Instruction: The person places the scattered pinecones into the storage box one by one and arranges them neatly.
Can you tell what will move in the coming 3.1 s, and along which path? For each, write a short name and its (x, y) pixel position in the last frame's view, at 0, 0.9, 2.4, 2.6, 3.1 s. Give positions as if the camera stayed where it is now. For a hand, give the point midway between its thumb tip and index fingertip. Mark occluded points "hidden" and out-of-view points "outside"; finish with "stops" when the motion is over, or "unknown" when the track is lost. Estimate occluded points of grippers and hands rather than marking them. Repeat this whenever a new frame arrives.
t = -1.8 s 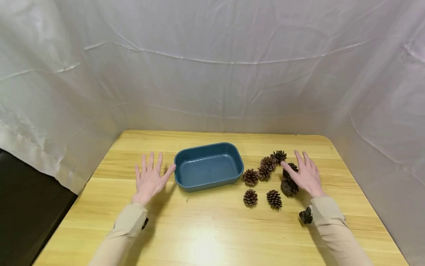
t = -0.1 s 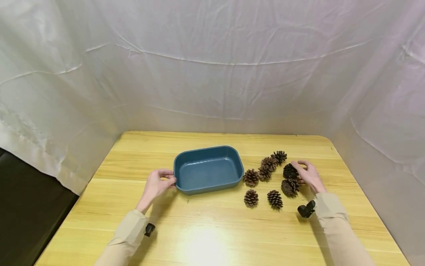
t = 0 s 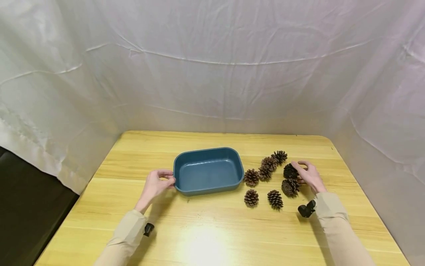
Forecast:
brown pinecone: (291, 171) (291, 172) (287, 162) (284, 161) (271, 156)
right hand: (297, 162) (294, 163) (290, 155) (287, 154) (274, 152)

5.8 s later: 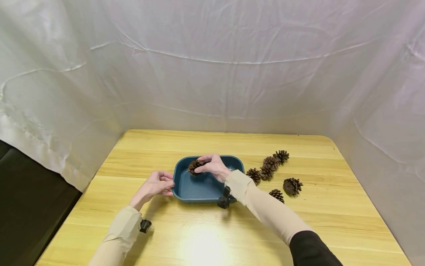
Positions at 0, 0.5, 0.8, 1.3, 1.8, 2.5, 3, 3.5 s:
brown pinecone: (197, 167) (195, 169) (194, 170) (189, 172) stops
right hand: (197, 165) (196, 166) (196, 167) (196, 169) (196, 168) (195, 167) (197, 163) (205, 159)

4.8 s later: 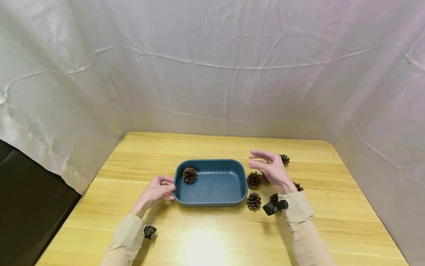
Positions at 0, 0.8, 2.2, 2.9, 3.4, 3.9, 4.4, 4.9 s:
right hand: (252, 158) (287, 161) (301, 184) (299, 186) (298, 188) (297, 187) (296, 185) (297, 180)

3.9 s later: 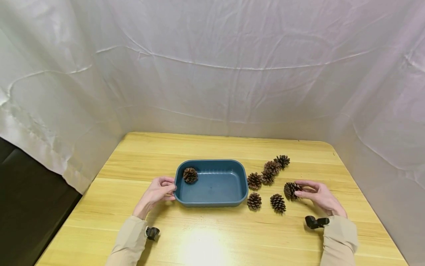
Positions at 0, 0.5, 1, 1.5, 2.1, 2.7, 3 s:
brown pinecone: (293, 191) (293, 189) (294, 185) (291, 180) (281, 170) (271, 163) (265, 160)
right hand: (298, 188) (296, 186) (297, 181) (295, 176) (284, 165) (273, 156) (267, 154)

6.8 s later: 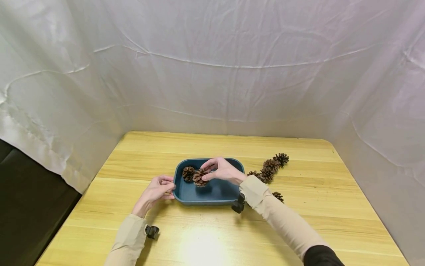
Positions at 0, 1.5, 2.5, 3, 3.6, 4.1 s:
brown pinecone: (201, 178) (194, 188) (190, 189) stops
right hand: (203, 174) (195, 184) (195, 184) (194, 185) (195, 184) (198, 181)

